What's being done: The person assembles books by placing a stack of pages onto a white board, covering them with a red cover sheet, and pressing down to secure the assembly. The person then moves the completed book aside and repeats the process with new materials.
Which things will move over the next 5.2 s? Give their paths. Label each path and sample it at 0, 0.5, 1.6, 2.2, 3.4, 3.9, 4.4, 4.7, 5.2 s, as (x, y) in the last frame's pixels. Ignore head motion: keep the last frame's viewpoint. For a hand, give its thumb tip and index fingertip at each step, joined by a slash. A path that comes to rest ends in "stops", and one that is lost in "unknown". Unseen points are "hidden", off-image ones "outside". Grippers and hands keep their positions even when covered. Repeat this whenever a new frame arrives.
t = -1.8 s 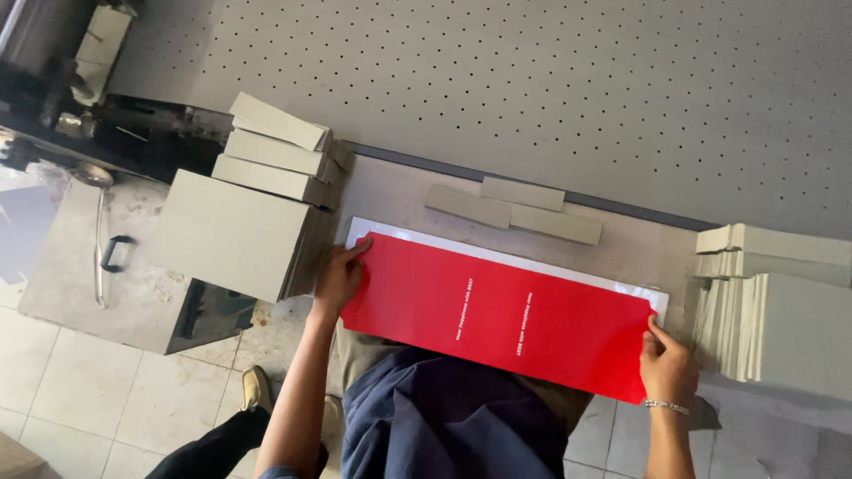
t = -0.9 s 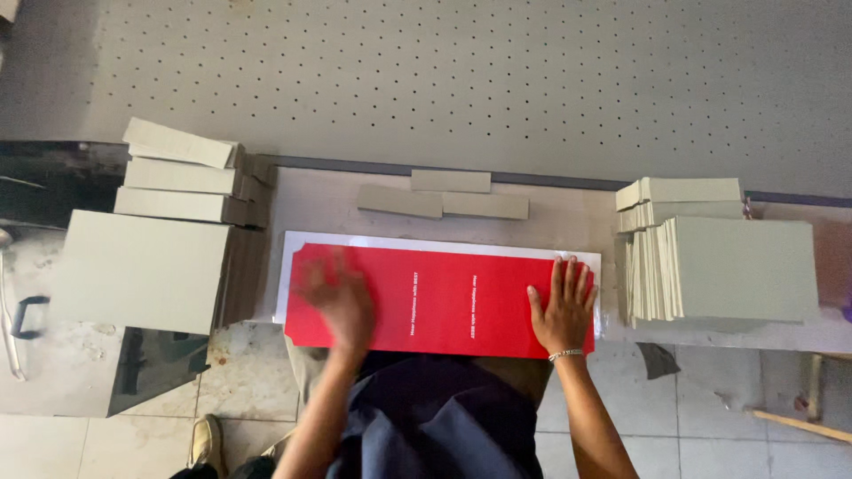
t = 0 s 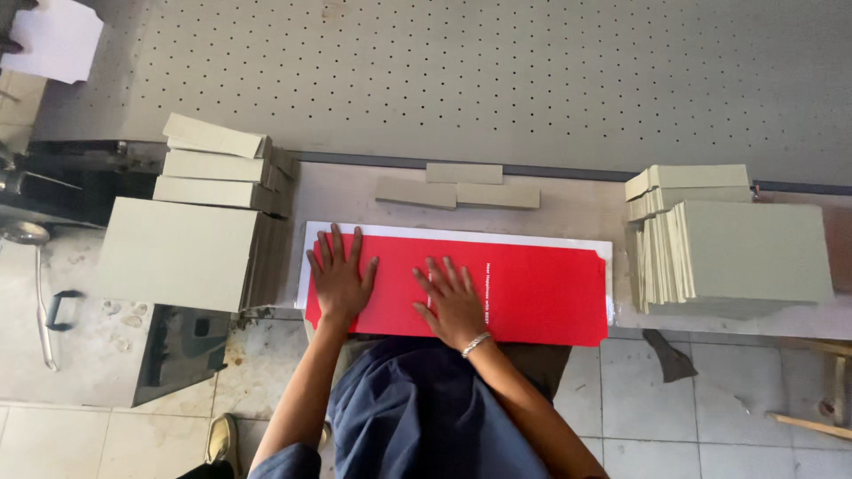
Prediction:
red cover sheet with grey boards attached: (457, 290) (460, 292) (474, 173) (471, 88) (806, 74) stops
large grey board: (756, 251) (756, 251) (756, 251) (756, 251) (769, 250) (720, 292) (556, 301) (563, 294) (564, 293)
large grey board: (174, 254) (174, 254) (174, 254) (174, 254) hidden hidden hidden hidden (198, 241)
left hand: (377, 260)/(359, 229) (453, 351)/(462, 303) (298, 176)/(289, 171) (415, 137)/(402, 121) unknown
right hand: (413, 304)/(414, 267) (467, 353)/(463, 301) (645, 215)/(650, 209) (541, 138)/(560, 120) (682, 307)/(730, 267) (708, 339)/(702, 297) (546, 329)/(528, 303) (544, 323)/(526, 292) (505, 334)/(518, 290)

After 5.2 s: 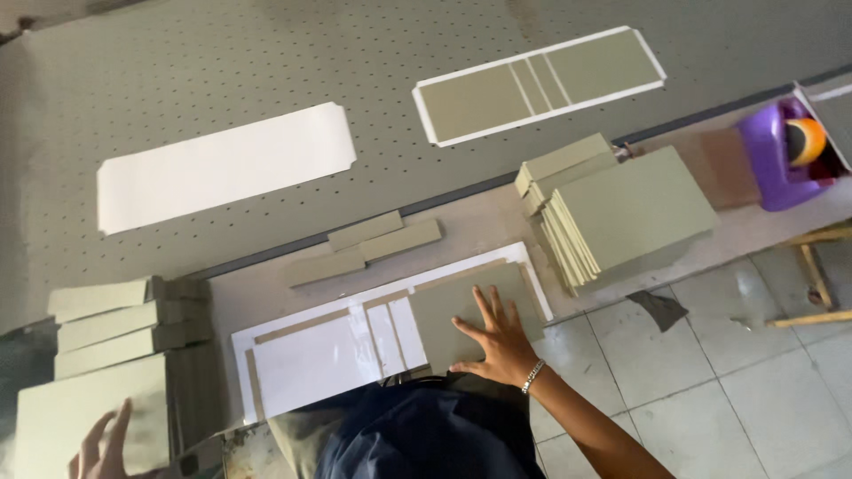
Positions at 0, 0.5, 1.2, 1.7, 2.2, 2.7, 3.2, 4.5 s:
large grey board: (90, 419) (141, 389) (291, 373) stops
narrow grey board strip: (328, 266) (328, 266) (328, 266) (328, 266) (334, 254) (378, 345) stops
narrow grey board strip: (401, 239) (401, 239) (401, 239) (401, 239) (391, 238) (406, 335) stops
left hand: (179, 463)/(126, 401) (214, 429)/(242, 378) (349, 400)/(370, 364) (379, 401)/(373, 369) (321, 270)/(316, 252) (399, 352)/(384, 326) (393, 345)/(383, 320) (361, 349)/(359, 336)
right hand: (452, 372)/(452, 322) (457, 361)/(455, 323) (458, 358)/(456, 324) (444, 327)/(454, 308) (420, 245)/(411, 226) (407, 364)/(411, 339) (405, 343)/(405, 317) (404, 158)/(423, 118)

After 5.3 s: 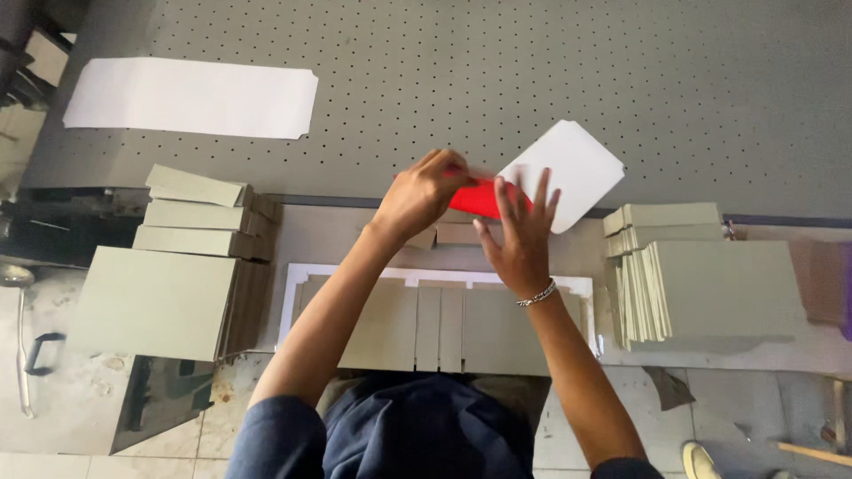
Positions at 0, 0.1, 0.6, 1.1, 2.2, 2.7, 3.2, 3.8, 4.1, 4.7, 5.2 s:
red cover sheet with white back: (519, 189) (514, 191) (429, 133) (378, 326) (435, 336) (438, 341) (444, 340) (440, 334) (440, 331) stops
left hand: (456, 180)/(465, 188) (464, 168)/(479, 177) unknown
right hand: (481, 221)/(505, 184) (503, 225)/(548, 198) (576, 214)/(601, 197) (559, 306)/(561, 282) (578, 330)/(576, 304) (579, 333)/(575, 312) (585, 327)/(580, 309) (574, 326)/(575, 306) (344, 342)/(339, 309) (519, 307)/(548, 275) (419, 321)/(429, 286)

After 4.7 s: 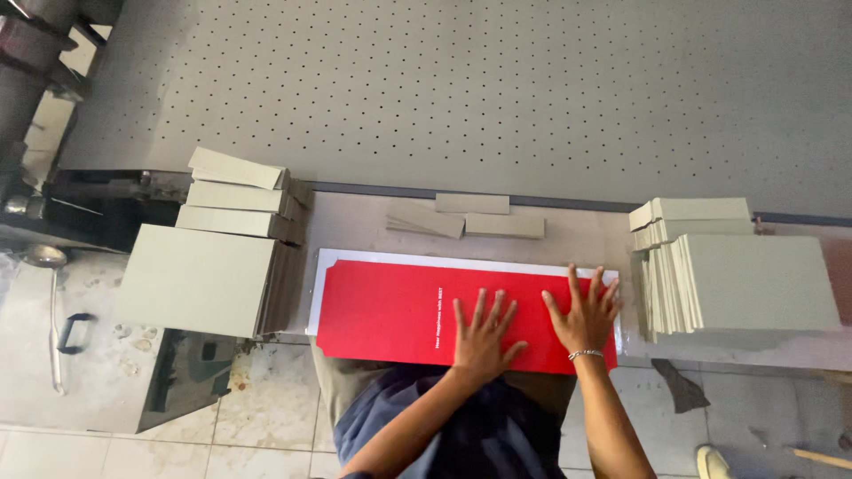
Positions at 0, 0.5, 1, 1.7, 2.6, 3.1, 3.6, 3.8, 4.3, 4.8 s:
red cover sheet with white back: (463, 314) (464, 315) (466, 310) (474, 291) (667, 108) stops
large grey board: (762, 282) (762, 282) (762, 282) (762, 282) (762, 282) (762, 282) (762, 282) (756, 279) (776, 289) (582, 335)
narrow grey board strip: (426, 218) (426, 218) (426, 218) (426, 218) (426, 218) (429, 222) (433, 230) (435, 234) (447, 222) (438, 217)
left hand: (528, 344)/(518, 302) (385, 286)/(364, 256) (437, 331)/(427, 282) (329, 304)/(366, 282) (414, 153)/(395, 148) (409, 248)/(399, 221) unknown
right hand: (543, 296)/(573, 266) (443, 307)/(455, 273) (532, 319)/(555, 281) (610, 314)/(585, 303) (522, 161)/(539, 147) (563, 252)/(566, 254) (691, 326)/(759, 296) (704, 338)/(760, 293) (797, 346)/(774, 311) (585, 364)/(561, 352)

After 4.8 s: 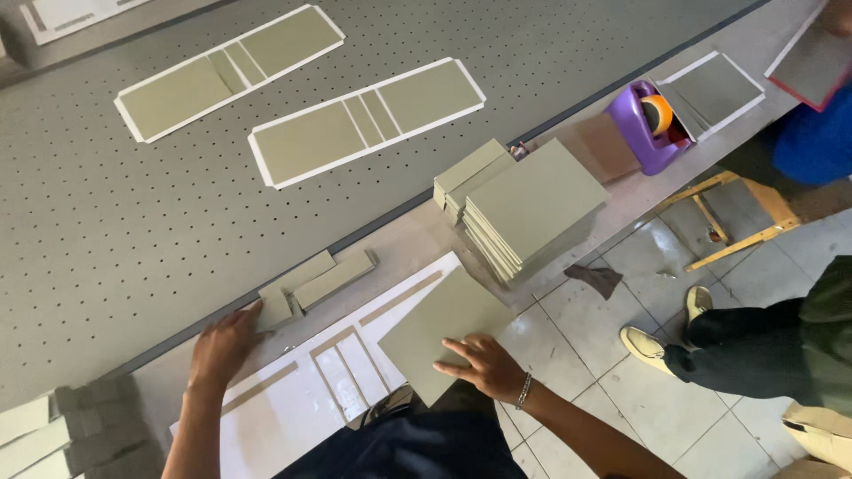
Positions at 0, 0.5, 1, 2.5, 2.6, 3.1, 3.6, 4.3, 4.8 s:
large grey board: (445, 333) (421, 331) (412, 338) (399, 343) stops
large grey board: outside outside outside (244, 448) stops
narrow grey board strip: (270, 311) (248, 319) (248, 319) (248, 319) (248, 319) (266, 305) (249, 324) (331, 383) (332, 383)
narrow grey board strip: (333, 277) (333, 277) (333, 277) (333, 277) (333, 277) (328, 275) (336, 308) (359, 365) (354, 371)
left hand: (263, 337)/(257, 300) (209, 383)/(161, 351) outside (325, 448)/(321, 425) (328, 434)/(312, 414) (241, 327)/(241, 313) (267, 351)/(246, 327) (347, 392)/(336, 367) (347, 390)/(327, 362)
right hand: (465, 353)/(435, 362) (441, 361)/(409, 365) (421, 379)/(400, 341) (395, 375)/(382, 343) (383, 358)/(372, 333) (354, 274)/(337, 262) (355, 331)/(345, 300) (363, 378)/(362, 360) (355, 374)/(346, 343)

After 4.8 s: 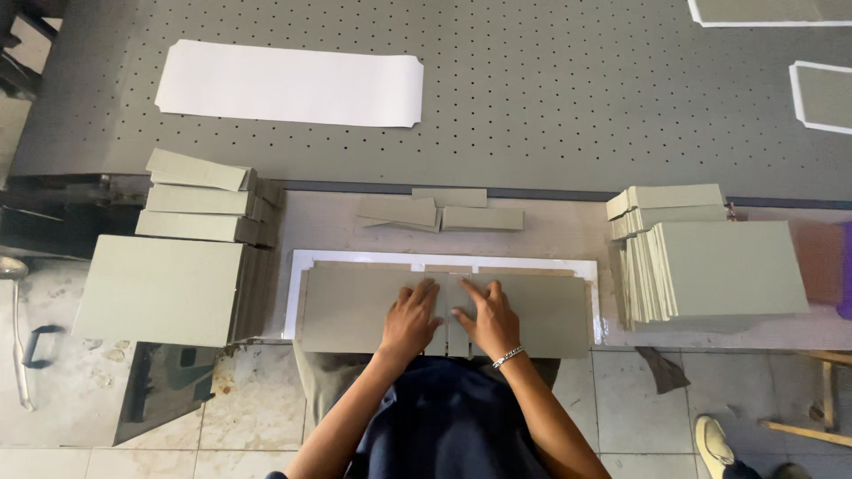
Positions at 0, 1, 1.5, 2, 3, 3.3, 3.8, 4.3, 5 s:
red cover sheet with white back: (290, 84) (290, 84) (356, 66) (547, 165) (473, 321) (472, 319) (465, 321) (443, 315) (428, 323)
left hand: (439, 322)/(435, 288) (390, 303)/(384, 283) (391, 288)/(382, 272) (370, 163)/(372, 158) (287, 298)/(288, 281) (286, 296)/(288, 278) (287, 299)/(286, 282) (300, 296)/(303, 277) (306, 298)/(320, 277)
right hand: (456, 314)/(461, 284) (496, 181)/(508, 157) (473, 142)/(467, 127) (739, 128)/(787, 161) (589, 306)/(587, 293) (589, 307)/(588, 291) (587, 307)/(586, 291) (583, 303)/(586, 290) (591, 303)/(598, 290)

